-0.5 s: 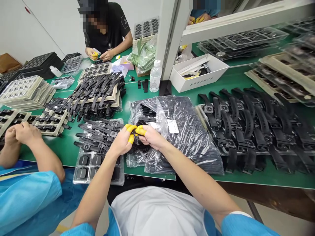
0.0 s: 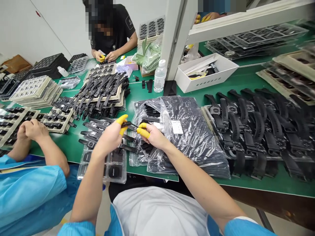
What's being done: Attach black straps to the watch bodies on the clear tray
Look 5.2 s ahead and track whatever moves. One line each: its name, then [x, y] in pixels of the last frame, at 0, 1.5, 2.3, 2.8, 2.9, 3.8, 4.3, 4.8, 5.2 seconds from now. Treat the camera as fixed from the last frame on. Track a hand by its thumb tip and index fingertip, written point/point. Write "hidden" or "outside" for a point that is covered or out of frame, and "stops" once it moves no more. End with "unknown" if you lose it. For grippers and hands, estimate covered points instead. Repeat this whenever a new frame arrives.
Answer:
black smartwatch: [126, 125] [115, 159] stops
black smartwatch: hidden [101, 158] [94, 155] [127, 131] [127, 132] [128, 132] [127, 132] [121, 129] [99, 126]
bunch of black watch straps: hidden [143, 137] [143, 130] [141, 134] [141, 133] [146, 132] stops
left hand: [122, 130]/[126, 118] [93, 166]/[101, 159] [95, 156]/[99, 151] [122, 136]/[130, 126] [122, 136]/[130, 127] [125, 135]/[130, 129] [126, 135]/[130, 130] [120, 128]/[122, 125] [100, 123]/[98, 125]
right hand: [135, 130]/[137, 132] [116, 179]/[115, 176] [142, 120]/[142, 121] [124, 134]/[128, 136] [124, 135]/[128, 137] [129, 134]/[132, 134] [127, 135]/[131, 135] [125, 131]/[129, 136] [126, 139]/[130, 140]

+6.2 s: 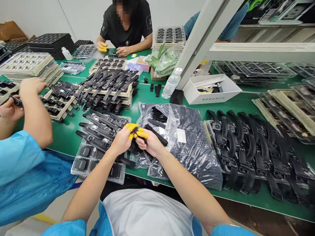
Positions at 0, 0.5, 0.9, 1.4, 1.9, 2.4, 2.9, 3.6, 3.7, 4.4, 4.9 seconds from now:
black smartwatch: [134, 131] [135, 134] [136, 129] [99, 146] [98, 161] [100, 154] [100, 154] hidden hidden hidden hidden
black smartwatch: [97, 154] [97, 154] [97, 154] hidden hidden hidden [82, 150] [134, 127] [135, 126] [139, 128] [138, 131]
bunch of black watch straps: [156, 136] [156, 136] [154, 139] [148, 142] [148, 132] [150, 131] [150, 131] [147, 142] [147, 142] [150, 145] [150, 145]
left hand: [130, 134]/[138, 125] [134, 136]/[139, 129] [134, 132]/[138, 122] [91, 146]/[98, 147] [91, 158]/[93, 161] [91, 147]/[90, 146] [85, 154]/[84, 154] [135, 127]/[139, 121] [134, 129]/[141, 123] [135, 131]/[143, 123] [136, 134]/[141, 127]
right hand: [136, 133]/[139, 135] [136, 134]/[140, 136] [138, 131]/[140, 133] [137, 137]/[136, 137] [148, 131]/[149, 126] [147, 132]/[149, 126] [148, 130]/[149, 125] [140, 132]/[140, 134] [139, 133]/[139, 135] [142, 129]/[144, 134] [141, 130]/[145, 136]

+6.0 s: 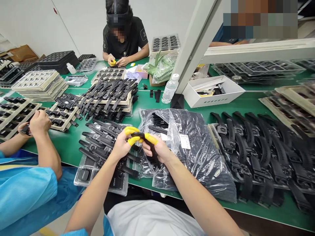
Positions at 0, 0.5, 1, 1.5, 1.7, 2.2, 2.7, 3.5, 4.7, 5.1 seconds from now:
black smartwatch: [136, 135] [107, 126] [129, 132] [138, 138] [138, 137] [139, 140] [138, 135] [87, 164] [87, 160] [87, 160]
black smartwatch: [117, 182] [117, 182] [117, 182] [117, 182] [117, 182] [117, 182] [117, 182] [117, 182] [117, 182] [116, 174]
bunch of black watch straps: [153, 152] [155, 142] [151, 153] [149, 151] [149, 151] [150, 153] [151, 151] [151, 139] [153, 136] [155, 141]
left hand: [138, 138]/[138, 133] [111, 122]/[108, 125] [131, 132]/[131, 127] [134, 141]/[144, 133] [135, 141]/[144, 132] [138, 143]/[144, 135] [135, 138]/[141, 128] [73, 166]/[80, 166] [116, 188]/[114, 190] [116, 175]/[117, 175]
right hand: [145, 134]/[145, 141] [137, 141]/[138, 149] [139, 139]/[142, 140] [139, 140]/[142, 142] [140, 138]/[143, 141] [139, 140]/[143, 142] [140, 139]/[142, 141] [150, 138]/[151, 132] [151, 134]/[148, 131] [152, 132]/[151, 132]

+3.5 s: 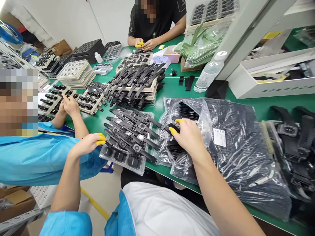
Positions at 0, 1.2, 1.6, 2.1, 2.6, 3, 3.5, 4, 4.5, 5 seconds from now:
black smartwatch: [134, 162] [134, 162] [135, 154] [162, 123] [158, 120] [162, 123] [164, 126] [164, 126] [160, 123] [131, 108]
bunch of black watch straps: [174, 129] [176, 126] [179, 130] [174, 140] [174, 136] [174, 139] [175, 138] [174, 139] [175, 138] [173, 141]
left hand: [100, 141]/[105, 143] [134, 166]/[132, 168] [135, 155]/[135, 155] [156, 126]/[169, 118] [157, 122]/[165, 116] [157, 126]/[168, 118] [162, 128]/[169, 119] [161, 128]/[168, 123] [163, 126]/[163, 120] [137, 105]/[133, 106]
right hand: [173, 127]/[175, 121] [175, 123]/[172, 120] [177, 119]/[175, 120] [164, 127]/[165, 130] [167, 124]/[168, 127] [165, 126]/[166, 129] [166, 125]/[170, 130] [164, 126]/[168, 130] [169, 121]/[168, 126] [160, 127]/[162, 130]

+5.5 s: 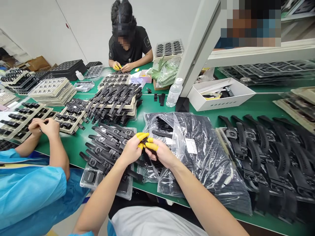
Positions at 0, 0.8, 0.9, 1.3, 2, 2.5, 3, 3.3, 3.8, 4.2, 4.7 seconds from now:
black smartwatch: [144, 140] [145, 140] [146, 141] [145, 142] [116, 144] [117, 187] [119, 186] stops
bunch of black watch straps: [156, 157] [156, 158] [156, 158] [156, 158] [150, 159] [154, 147] [152, 147] [152, 147] [152, 149] [151, 147] [151, 147]
left hand: [139, 145]/[149, 135] [144, 143]/[150, 135] [144, 144]/[150, 136] [144, 145]/[150, 138] [111, 144]/[117, 141] [99, 181]/[111, 183] [104, 181]/[110, 184] [112, 175]/[113, 170] [100, 187]/[102, 184] [99, 187]/[100, 184] [97, 182]/[102, 181]
right hand: [144, 144]/[146, 146] [147, 140]/[150, 143] [146, 141]/[149, 144] [145, 141]/[148, 145] [140, 151]/[139, 150] [150, 144]/[150, 141] [148, 147]/[150, 143] [148, 148]/[150, 143] [148, 147]/[150, 145] stops

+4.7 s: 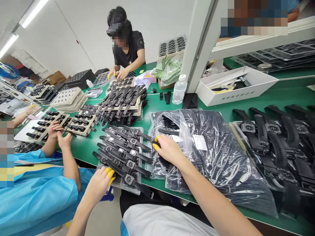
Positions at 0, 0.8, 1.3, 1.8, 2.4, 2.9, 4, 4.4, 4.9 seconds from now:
black smartwatch: [111, 174] [142, 136] [144, 132] [151, 137] [151, 140] [152, 138] [152, 140] [152, 141] [150, 139]
bunch of black watch straps: [158, 145] [164, 140] [160, 143] [160, 147] [160, 150] [162, 148] stops
left hand: [108, 177]/[113, 177] [144, 140]/[144, 136] [146, 136]/[146, 130] [150, 143]/[153, 135] [146, 144]/[156, 135] [146, 144]/[155, 135] [149, 144]/[156, 135] [151, 147]/[156, 138] [152, 143]/[153, 136]
right hand: [156, 144]/[156, 145] [162, 129]/[161, 134] [158, 132]/[156, 138] [155, 137]/[156, 146] [150, 142]/[154, 147] [152, 139]/[154, 143] [152, 140]/[154, 144] [151, 142]/[155, 145] [154, 136]/[156, 143]

